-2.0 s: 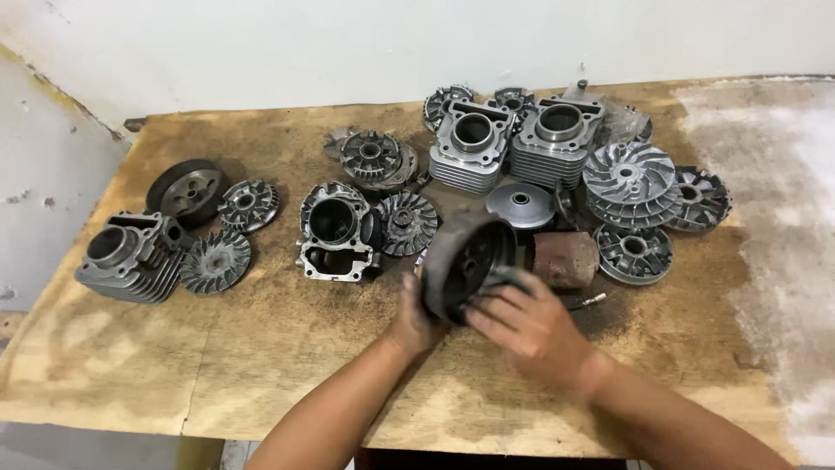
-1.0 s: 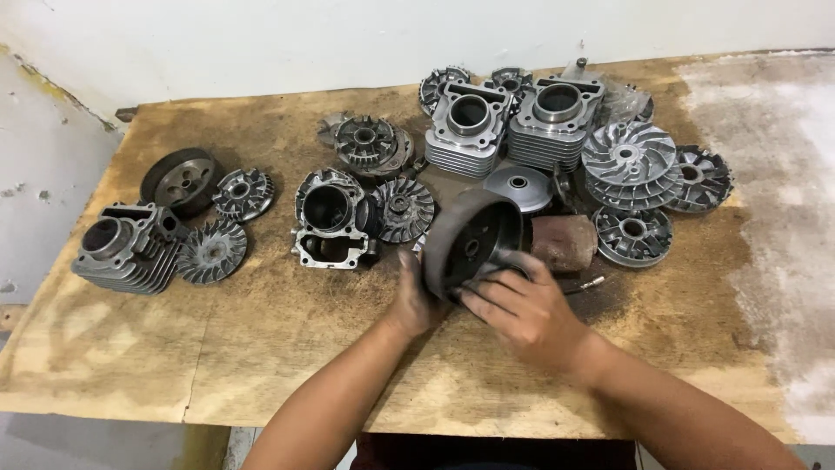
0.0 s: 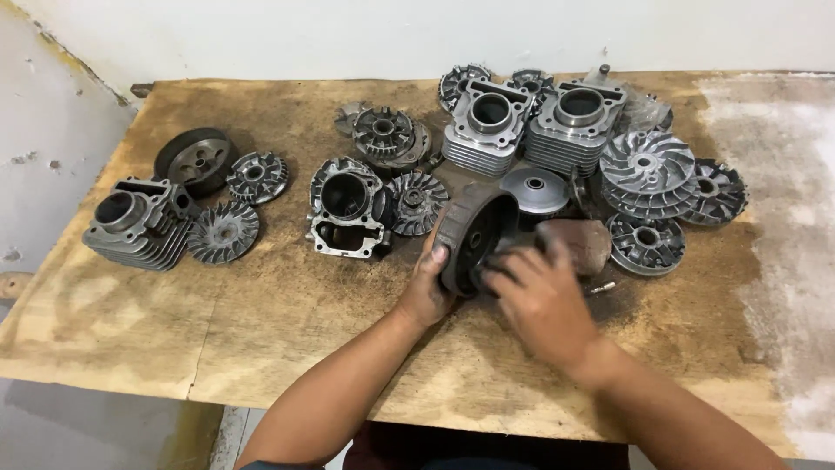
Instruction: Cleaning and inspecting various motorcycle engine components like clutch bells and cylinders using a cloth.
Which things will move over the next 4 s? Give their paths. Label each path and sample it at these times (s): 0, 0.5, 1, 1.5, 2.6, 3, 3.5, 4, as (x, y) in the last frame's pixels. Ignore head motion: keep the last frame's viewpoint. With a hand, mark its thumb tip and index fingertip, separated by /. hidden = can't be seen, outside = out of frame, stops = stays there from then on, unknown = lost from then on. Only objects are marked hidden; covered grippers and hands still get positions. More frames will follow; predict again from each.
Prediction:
small gray abrasive cloth: (498, 261) (482, 268) (486, 267) (496, 263) (482, 255) (490, 264) (495, 253) (471, 264)
left hand: (447, 246)/(461, 205) (455, 249)/(478, 203) (463, 253)/(478, 198) (442, 242)/(476, 201) (452, 244)/(457, 190) (468, 258)/(477, 197) (427, 206)/(473, 194) (453, 245)/(456, 194)
right hand: (490, 288)/(484, 277) (469, 322)/(459, 292) (469, 324)/(462, 294) (471, 295)/(471, 291) (495, 291)/(480, 262) (475, 320)/(464, 287) (478, 280)/(471, 277) (482, 306)/(461, 280)

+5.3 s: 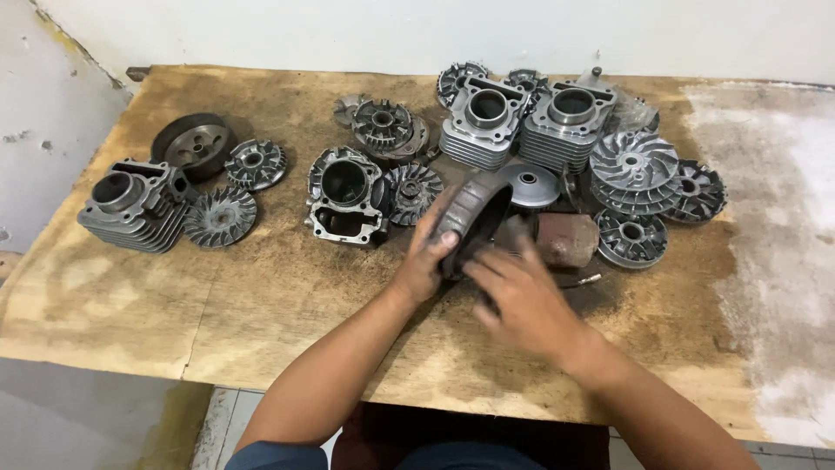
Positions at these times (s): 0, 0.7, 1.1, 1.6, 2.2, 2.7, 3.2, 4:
dark metal clutch bell: (471, 225) (479, 219) (478, 214) (477, 220) (483, 223) (488, 228) stops
small gray abrasive cloth: (475, 255) (481, 247) (486, 238) (473, 253) (503, 239) (514, 244) (498, 268) (480, 276)
left hand: (469, 241)/(473, 183) (439, 228)/(471, 160) (453, 212)/(467, 174) (448, 225)/(457, 178) (481, 252)/(472, 176) (484, 259)/(483, 188) (484, 274)/(491, 192) (473, 271)/(485, 177)
right hand: (475, 300)/(464, 270) (473, 287)/(461, 272) (492, 263)/(481, 253) (468, 304)/(460, 272) (528, 292)/(497, 221) (545, 273)/(499, 215) (518, 306)/(488, 245) (465, 288)/(462, 285)

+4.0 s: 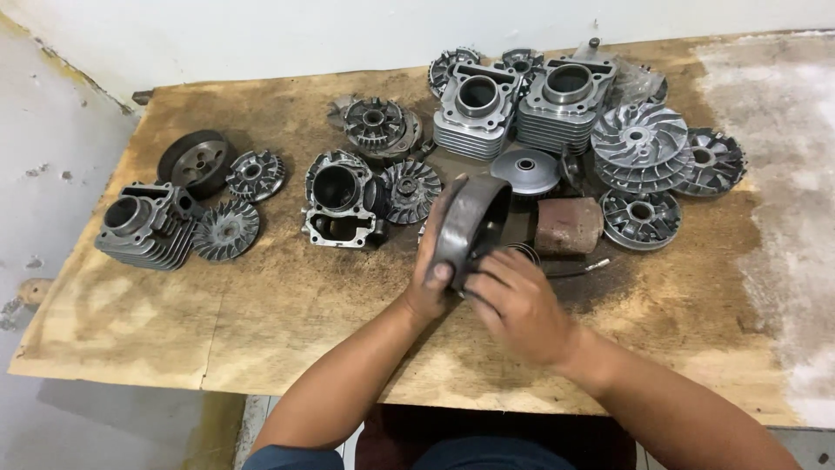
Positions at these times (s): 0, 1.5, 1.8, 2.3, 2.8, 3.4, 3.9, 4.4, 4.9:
dark metal clutch bell: (471, 230) (460, 221) (462, 222) (465, 220) (465, 222) (463, 217) (460, 221) (467, 218) (456, 219)
small gray abrasive cloth: (472, 277) (468, 251) (479, 247) (475, 246) (473, 253) (467, 261) (495, 238) (500, 228) (462, 247)
left hand: (455, 275)/(467, 177) (454, 241)/(450, 173) (447, 251)/(445, 180) (456, 249)/(457, 180) (445, 255)/(448, 187) (446, 240)/(437, 183) (394, 183)/(457, 170) (415, 194)/(457, 178) (434, 225)/(445, 181)
right hand: (457, 290)/(455, 287) (488, 279)/(472, 260) (495, 269)/(482, 245) (487, 288)/(474, 259) (485, 301)/(466, 272) (457, 276)/(457, 264) (498, 235)/(499, 237) (505, 224)/(501, 228) (474, 283)/(457, 259)

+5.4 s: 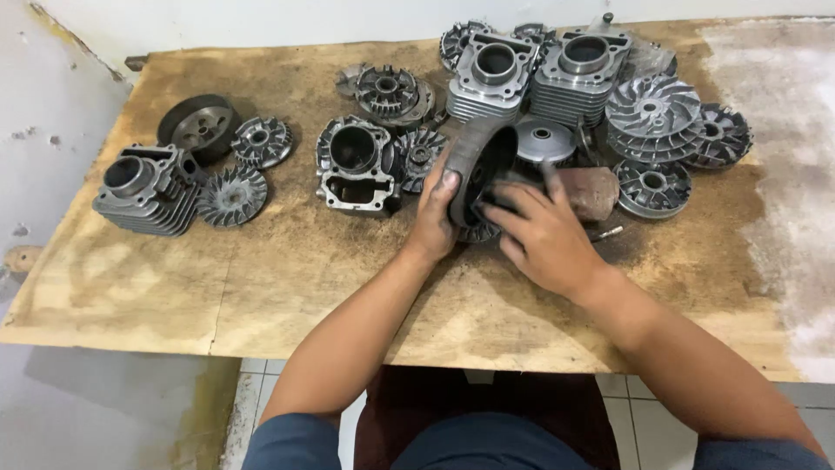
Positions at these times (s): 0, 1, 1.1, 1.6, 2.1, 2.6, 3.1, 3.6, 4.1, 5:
dark metal clutch bell: (480, 174) (473, 149) (458, 159) (450, 165) (454, 164) (462, 166) (461, 168) (466, 171) (468, 172) (475, 170)
small gray abrasive cloth: (485, 206) (486, 191) (476, 184) (459, 200) (466, 195) (478, 190) (476, 189) (468, 205) (473, 209) (497, 175)
left hand: (455, 179)/(465, 133) (424, 139)/(475, 114) (419, 164)/(452, 136) (441, 181)/(446, 122) (436, 186)/(444, 127) (439, 190)/(457, 135) (439, 187)/(452, 137) (444, 181)/(460, 132) (450, 188)/(462, 134) (467, 202)/(467, 131)
right hand: (505, 229)/(488, 210) (490, 202)/(479, 199) (481, 197)/(472, 194) (472, 236)/(455, 220) (480, 230)/(459, 210) (495, 218)/(477, 188) (495, 223)/(475, 198) (488, 245)/(461, 221) (483, 243)/(469, 220) (519, 195)/(473, 156)

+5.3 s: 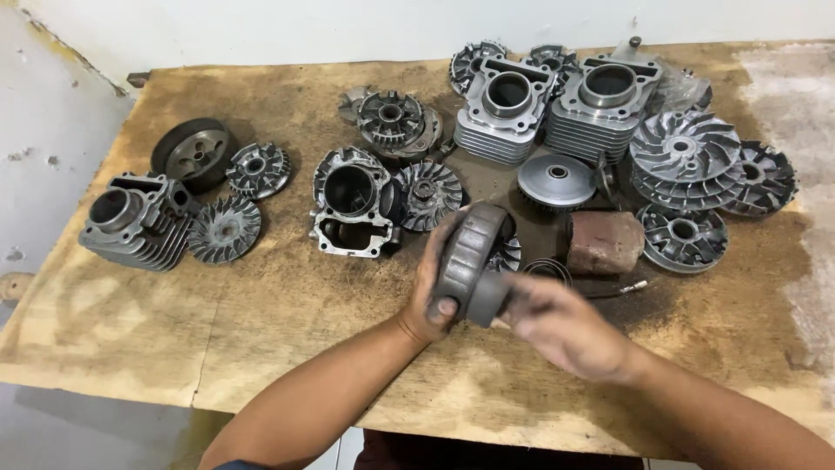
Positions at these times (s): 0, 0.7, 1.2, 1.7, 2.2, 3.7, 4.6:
small gray abrasive cloth: (488, 298) (491, 298) (478, 301) (474, 284) (471, 292) (468, 270) (465, 269)
left hand: (461, 314)/(465, 215) (467, 320)/(465, 220) (453, 304)/(463, 214) (446, 299)/(461, 212) (438, 289)/(455, 209) (410, 256)/(465, 232) (389, 251)/(452, 221)
right hand: (508, 329)/(471, 295) (523, 338)/(478, 286) (488, 349)/(465, 304) (496, 326)/(472, 297) (492, 331)/(468, 305) (467, 348)/(458, 280) (466, 345)/(461, 275)

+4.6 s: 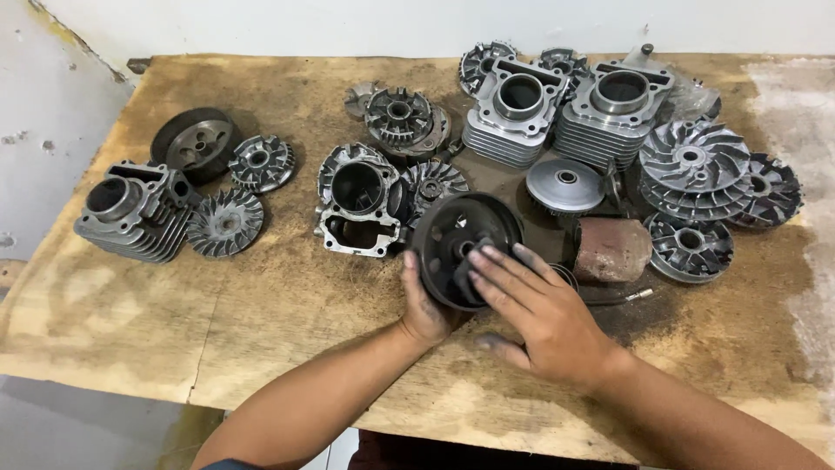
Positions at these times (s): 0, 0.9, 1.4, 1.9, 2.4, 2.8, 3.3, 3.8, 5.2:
dark metal clutch bell: (467, 249) (473, 253) (479, 257) (487, 263) (477, 252) (470, 249) (475, 250) (482, 255) (475, 254)
small gray abrasive cloth: (475, 268) (487, 263) (498, 253) (489, 257) (479, 261) (485, 255) (463, 253) (481, 248) (480, 278)
left hand: (395, 246)/(460, 217) (407, 252)/(464, 228) (422, 262)/(470, 232) (439, 267)/(487, 226) (419, 262)/(477, 237) (411, 256)/(463, 222) (412, 248)/(465, 219) (428, 256)/(486, 231) (451, 293)/(459, 200)
right hand: (473, 345)/(470, 274) (476, 344)/(474, 265) (475, 334)/(485, 251) (474, 337)/(489, 254) (471, 357)/(474, 266) (470, 348)/(471, 257) (459, 350)/(459, 259) (465, 329)/(475, 246) (466, 342)/(472, 283)

